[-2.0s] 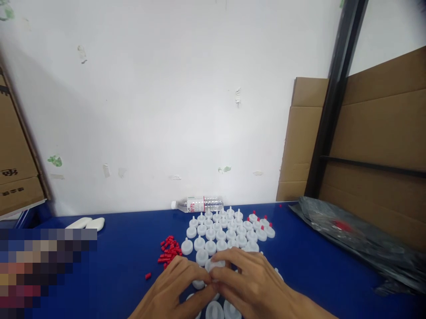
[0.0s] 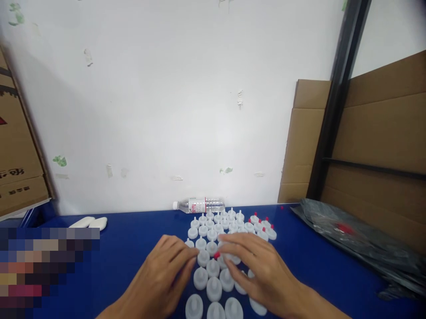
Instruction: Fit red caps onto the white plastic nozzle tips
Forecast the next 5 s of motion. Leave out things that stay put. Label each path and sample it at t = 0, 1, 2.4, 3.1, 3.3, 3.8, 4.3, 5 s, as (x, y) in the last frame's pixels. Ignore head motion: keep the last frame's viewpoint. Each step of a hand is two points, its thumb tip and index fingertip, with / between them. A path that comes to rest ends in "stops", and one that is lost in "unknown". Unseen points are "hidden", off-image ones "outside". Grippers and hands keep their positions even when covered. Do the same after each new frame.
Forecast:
white plastic nozzle lid: (228, 258) (269, 248) hidden (267, 248) stops
small red cap: (217, 255) (271, 238) hidden (269, 241) stops
white plastic nozzle lid: hidden hidden (244, 236) (217, 266) (217, 270) (211, 280) (209, 263) (250, 211)
small red cap: hidden hidden hidden hidden hidden (204, 276) (203, 261) (252, 205)
left hand: (189, 258)/(200, 257) (181, 248)/(180, 251) (185, 246)/(188, 249) (202, 269)/(211, 266) (203, 274)/(215, 271) (202, 280)/(205, 294) (199, 262)/(204, 270) (180, 246)/(184, 256)
right hand: (230, 257)/(221, 253) (274, 242)/(271, 241) (248, 246)/(241, 234) (223, 278)/(213, 254) (222, 286)/(211, 256) (217, 300)/(208, 265) (221, 267)/(210, 254) (248, 207)/(248, 203)

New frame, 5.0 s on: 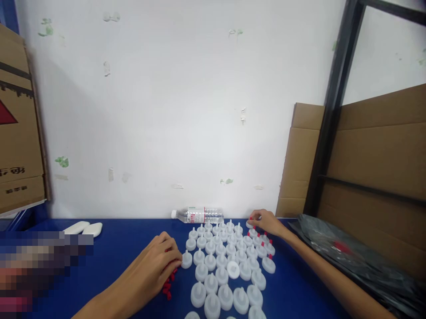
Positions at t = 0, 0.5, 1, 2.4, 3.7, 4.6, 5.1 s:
white plastic nozzle lid: hidden hidden hidden (212, 280) (227, 245) (238, 228) (237, 228)
small red cap: hidden hidden hidden (198, 271) (218, 241) (236, 222) (237, 222)
left hand: (179, 258)/(182, 269) (181, 261)/(182, 271) (181, 261)/(181, 269) (200, 271)/(204, 272) (189, 262)/(197, 264) (185, 255)/(183, 274) (183, 255)/(182, 270)
right hand: (247, 220)/(247, 216) (242, 221)/(241, 217) (239, 225)/(237, 232) (216, 292)/(212, 281) (227, 252)/(219, 253) (240, 226)/(235, 224) (237, 222)/(231, 226)

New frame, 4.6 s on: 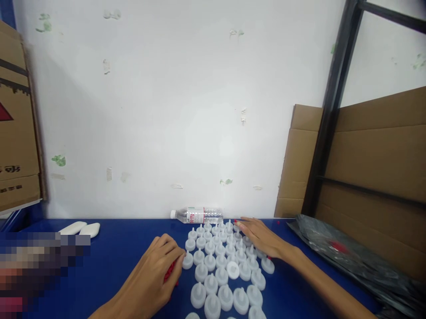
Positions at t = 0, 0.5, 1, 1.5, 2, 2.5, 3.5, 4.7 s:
white plastic nozzle lid: hidden hidden (240, 216) (225, 267) (212, 280) (209, 284) (260, 222) hidden
small red cap: hidden hidden hidden (189, 264) (192, 273) (197, 283) hidden hidden
left hand: (185, 255)/(183, 274) (183, 255)/(182, 270) (179, 276)/(176, 284) (188, 267)/(192, 271) (200, 280)/(207, 276) (197, 280)/(193, 306) (166, 290)/(170, 285) (198, 275)/(203, 270)
right hand: (240, 225)/(234, 224) (236, 222)/(230, 226) (234, 216)/(234, 216) (222, 270)/(214, 263) (214, 296)/(208, 285) (211, 299)/(207, 302) (259, 216)/(258, 225) (247, 239)/(244, 239)

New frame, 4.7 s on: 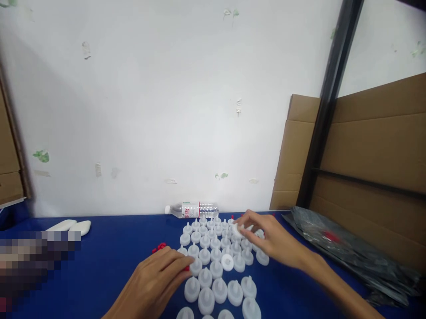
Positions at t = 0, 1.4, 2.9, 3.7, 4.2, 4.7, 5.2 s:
white plastic nozzle lid: (238, 230) (205, 289) (278, 254) hidden hidden (275, 255) (275, 255)
small red cap: (188, 268) (196, 287) (276, 243) hidden hidden (276, 246) (276, 246)
white plastic nozzle lid: hidden hidden hidden (246, 244) (238, 228) (213, 293) (214, 291)
small red cap: hidden hidden hidden hidden (180, 260) (183, 265) (188, 270)
left hand: (190, 271)/(195, 265) (200, 288)/(194, 304) (160, 280)/(157, 292) (173, 267)/(176, 276) (180, 260)/(186, 260) (191, 290)/(202, 286) (192, 292)/(204, 288)
right hand: (241, 232)/(238, 233) (208, 312)/(207, 303) (279, 252)/(277, 244) (250, 242)/(242, 237) (241, 229)/(238, 231) (206, 318)/(209, 284) (206, 311)/(207, 284)

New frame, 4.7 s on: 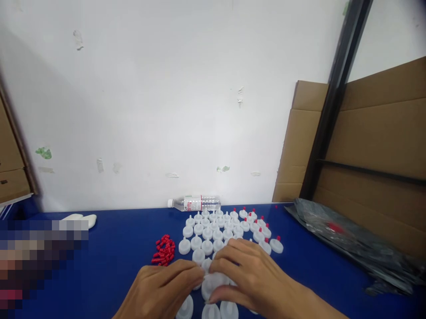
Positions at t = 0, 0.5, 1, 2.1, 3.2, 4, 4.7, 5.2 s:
white plastic nozzle lid: (214, 283) (215, 281) (208, 269) (242, 217) (248, 234) (247, 237) stops
small red cap: (185, 256) (189, 261) (194, 267) (232, 213) (248, 226) (248, 227) stops
white plastic nozzle lid: hidden hidden hidden hidden (250, 249) (247, 224) (217, 283) (215, 286)
left hand: (193, 280)/(204, 276) (194, 282)/(206, 278) (194, 270)/(201, 267) (173, 256)/(171, 269) (176, 255)/(184, 266) (181, 253)/(194, 253) (195, 286)/(210, 278) (197, 280)/(201, 296)
right hand: (208, 306)/(211, 274) (208, 299)/(208, 274) (212, 290)/(205, 273) (242, 219)/(235, 212) (249, 230)/(249, 234) (247, 221)/(248, 225) outside/(211, 278) (207, 317)/(200, 278)

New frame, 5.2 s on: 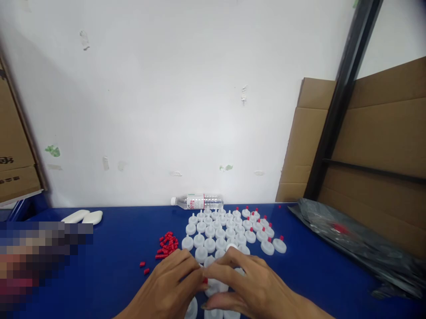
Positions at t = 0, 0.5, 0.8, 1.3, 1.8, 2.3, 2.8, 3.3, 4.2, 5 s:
white plastic nozzle lid: (217, 283) (213, 271) (242, 227) (253, 240) (256, 250) stops
small red cap: (205, 281) (201, 276) (234, 226) (253, 231) (255, 236) (257, 242) stops
white plastic nozzle lid: (253, 275) (253, 275) (253, 275) (253, 275) (253, 275) (246, 234) (224, 263) (216, 281) (214, 278) (209, 282)
small red cap: (142, 264) (142, 264) (142, 264) (142, 264) (144, 261) (174, 237) (197, 262) (203, 274) (204, 272) hidden
left hand: (200, 277)/(204, 292) (196, 272)/(198, 288) (157, 229)/(145, 246) (148, 247)/(137, 256) (149, 256)/(136, 266) (174, 239)/(173, 247) (192, 267)/(198, 272) (199, 286)/(202, 292) (194, 284)/(197, 295) (197, 285)/(207, 287)
right hand: (209, 312)/(202, 274) (213, 284)/(206, 270) (236, 229)/(233, 228) (254, 234)/(252, 235) (254, 258)/(252, 255) (244, 236)/(246, 236) (217, 288)/(219, 266) (212, 311)/(214, 277) (210, 298)/(216, 288) (210, 290)/(201, 262)

